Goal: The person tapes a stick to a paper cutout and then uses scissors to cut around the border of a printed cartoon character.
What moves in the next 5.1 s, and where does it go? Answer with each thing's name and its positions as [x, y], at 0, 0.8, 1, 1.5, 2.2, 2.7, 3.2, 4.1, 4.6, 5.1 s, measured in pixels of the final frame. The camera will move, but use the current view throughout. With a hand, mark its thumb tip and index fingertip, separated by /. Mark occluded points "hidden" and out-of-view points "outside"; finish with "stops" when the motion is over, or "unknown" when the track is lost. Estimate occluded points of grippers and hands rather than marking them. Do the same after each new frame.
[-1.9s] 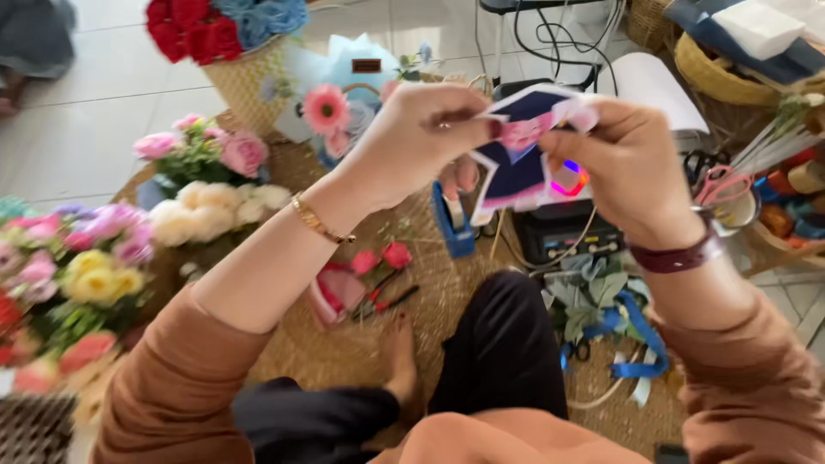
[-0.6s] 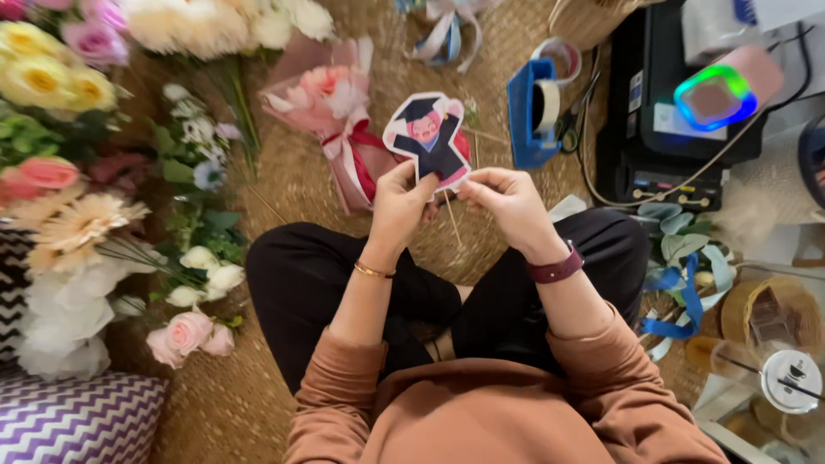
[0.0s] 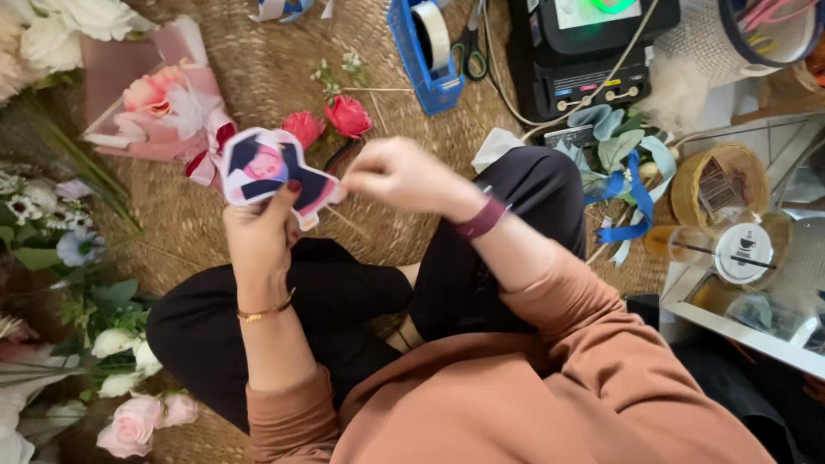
graduate cartoon paper cutout: [277, 173] [114, 212] [137, 188] [383, 214] [250, 220] [274, 202] [289, 192] [273, 222] [296, 295] [284, 281]
thin wooden stick: [346, 220] [218, 163] [238, 164] [387, 290] [313, 274] [315, 254] [345, 256] [325, 281] [298, 254] [300, 241]
pink wrapped bouquet with ribbon bow: [168, 106] [168, 106] [158, 127] [253, 118] [215, 172] stops
black-handled scissors: [581, 229] [581, 229] [581, 229] [581, 229] [581, 229] [581, 229] [582, 234] [704, 274] [482, 188] hidden
left hand: [294, 185]/[291, 197] [116, 216]/[159, 223] [133, 189]/[178, 221] [382, 217]/[378, 230] [259, 221]/[241, 182] [281, 202]/[275, 188] [297, 184]/[298, 184] [271, 219]/[264, 200] [291, 291]/[295, 297] [287, 286]/[284, 280]
right hand: [345, 184]/[344, 184] [331, 179]/[344, 173] [243, 205]/[237, 131] [287, 159]/[296, 107] [639, 203]/[641, 185] [517, 256]/[532, 233] [564, 237]/[572, 232] [729, 299]/[714, 266] [477, 243]/[480, 196] [423, 227]/[424, 196]

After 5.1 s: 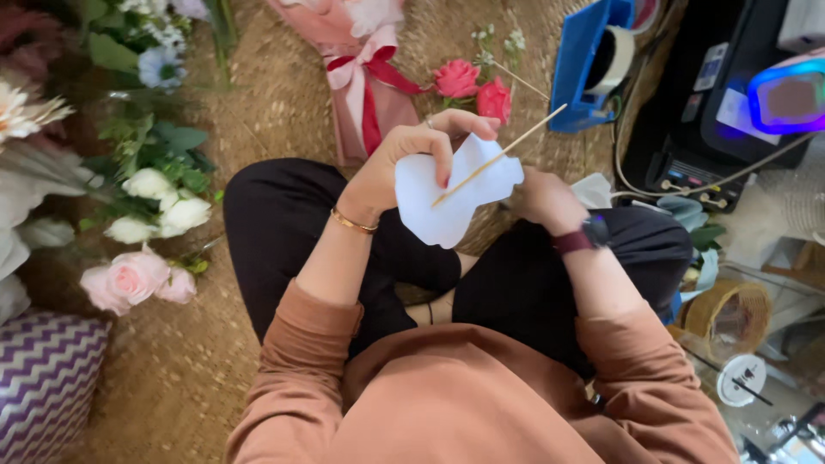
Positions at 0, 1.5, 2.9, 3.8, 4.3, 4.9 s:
graduate cartoon paper cutout: [451, 188] [472, 124] [478, 153] [473, 153] stops
thin wooden stick: [499, 156] [496, 138] hidden [491, 157] hidden hidden
left hand: [458, 194]/[446, 187] [445, 113]/[454, 114] [478, 140]/[477, 162] [476, 136]/[468, 168] [472, 138]/[467, 170] [462, 136]/[460, 164]
right hand: [507, 209]/[520, 181] [516, 149]/[515, 147] [491, 147]/[492, 154] [492, 159]/[490, 152] [488, 158]/[487, 163] [485, 162]/[486, 170]

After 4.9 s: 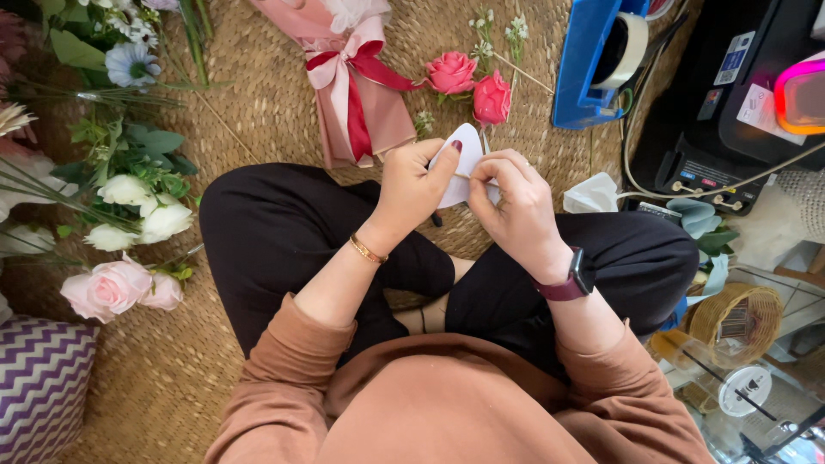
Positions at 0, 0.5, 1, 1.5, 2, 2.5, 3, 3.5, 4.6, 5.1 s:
graduate cartoon paper cutout: [462, 165] [462, 166] [456, 169] [460, 158] [458, 142] [456, 146] [462, 149] [459, 157] [457, 163] [458, 181]
thin wooden stick: hidden [472, 177] [467, 178] [462, 163] [475, 101] [473, 99] [480, 105] [485, 118] [482, 128] [474, 151]
left hand: [453, 144]/[451, 174] [449, 140]/[449, 171] [450, 143]/[451, 166] [443, 135]/[451, 154] [471, 171]/[467, 157] [462, 174]/[462, 158] [461, 179]/[465, 166] [450, 182]/[454, 167] [450, 188]/[455, 176] [438, 192]/[447, 187]
right hand: [477, 175]/[478, 184] [465, 180]/[471, 166] [471, 172]/[468, 176] [464, 173]/[471, 169] [477, 161]/[476, 157] [473, 169]/[471, 168] [484, 169]/[481, 176] [474, 176]/[471, 179] [468, 188]/[470, 181] [479, 186]/[483, 185]

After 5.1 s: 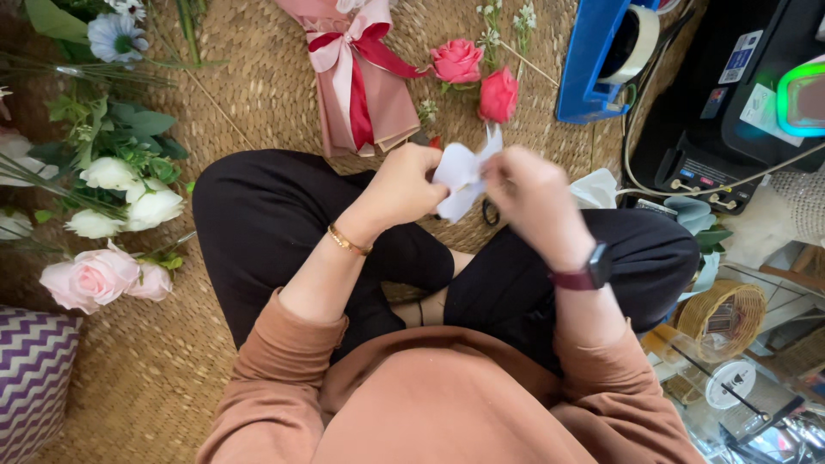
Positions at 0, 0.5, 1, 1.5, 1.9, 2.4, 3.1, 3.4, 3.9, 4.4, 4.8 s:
graduate cartoon paper cutout: [464, 174] [472, 154] [468, 180] [463, 178] [465, 168] [453, 149] [471, 169] [472, 180] [471, 180] [469, 165] [477, 169]
thin wooden stick: [482, 143] [474, 165] [473, 185] [471, 176] [469, 168] [467, 159] [484, 180] [487, 190] [486, 188] [500, 187] [498, 187]
left hand: [443, 185]/[452, 180] [472, 177]/[470, 163] [457, 191]/[464, 182] [456, 193]/[462, 180] [462, 171]/[462, 174] [452, 150]/[452, 156] [471, 167]/[473, 166] [472, 176]/[474, 169] [473, 174]/[472, 172] [455, 159]/[466, 163] [462, 168]/[470, 155]
right hand: [486, 179]/[490, 179] [477, 175]/[482, 178] [489, 190]/[488, 192] [497, 189]/[496, 187] [479, 181]/[481, 154] [476, 170]/[473, 171] [485, 153]/[478, 138] [490, 149]/[490, 154] [486, 154]/[487, 159] [791, 229]/[797, 236] [525, 193]/[527, 180]

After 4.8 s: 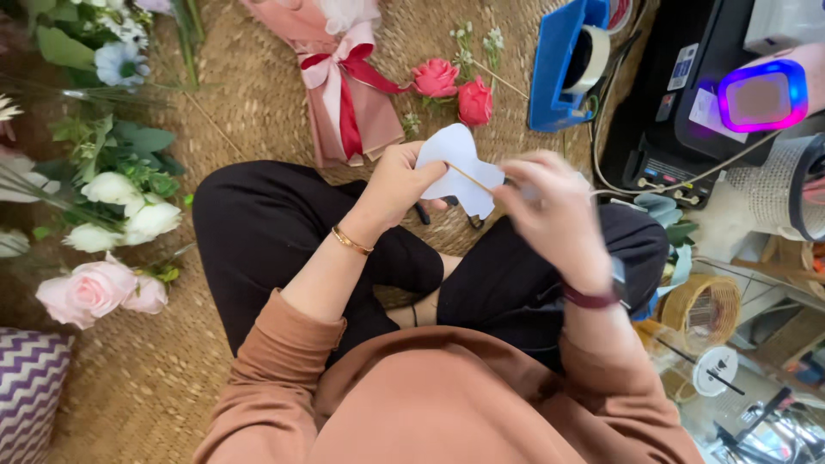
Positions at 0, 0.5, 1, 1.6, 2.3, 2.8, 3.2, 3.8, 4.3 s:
graduate cartoon paper cutout: [459, 169] [455, 160] [459, 148] [446, 157] [456, 151] [456, 154] [449, 156] [445, 157] [441, 151]
thin wooden stick: [480, 184] [464, 158] [464, 151] [463, 165] [462, 181] [457, 189] [452, 182] stops
left hand: [445, 169]/[452, 157] [459, 175]/[461, 158] [451, 166]/[456, 169] [442, 164]/[439, 179] [460, 168]/[462, 182] [465, 164]/[454, 183] [449, 167]/[447, 184] [441, 166]/[441, 182] [445, 161]/[443, 181]
right hand: [504, 183]/[504, 171] [465, 168]/[470, 170] [458, 161]/[465, 164] [462, 170]/[463, 172] [473, 148]/[469, 141] [469, 148]/[468, 129] [461, 153]/[464, 140] [460, 157]/[463, 148] [460, 158]/[463, 150]

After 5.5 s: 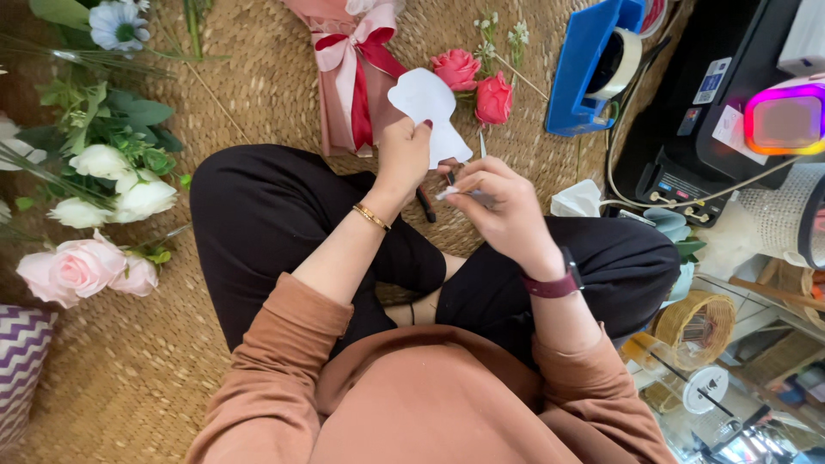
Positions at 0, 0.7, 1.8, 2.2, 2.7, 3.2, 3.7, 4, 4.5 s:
graduate cartoon paper cutout: [429, 116] [440, 114] [459, 149] [424, 89] [459, 170] [458, 186] [484, 183] [497, 191] [478, 175]
thin wooden stick: [450, 184] [560, 175] hidden hidden hidden hidden hidden hidden hidden
black-handled scissors: [485, 165] [485, 165] [485, 165] [481, 183] [475, 237] [443, 302] [623, 314] [626, 246] [812, 211]
left hand: [434, 123]/[437, 147] [443, 142]/[442, 140] [417, 127]/[451, 127] [454, 127]/[438, 106] [433, 153]/[433, 159] [431, 164]/[447, 141] [457, 171]/[490, 142] [480, 180]/[508, 149] [482, 174]/[489, 161]
right hand: [448, 193]/[453, 193] [575, 160]/[577, 160] [538, 172]/[541, 168] [491, 196]/[505, 183] [479, 197]/[497, 185] [465, 223]/[467, 214] [501, 169]/[534, 132] [520, 148]/[524, 124] [509, 163]/[549, 124]

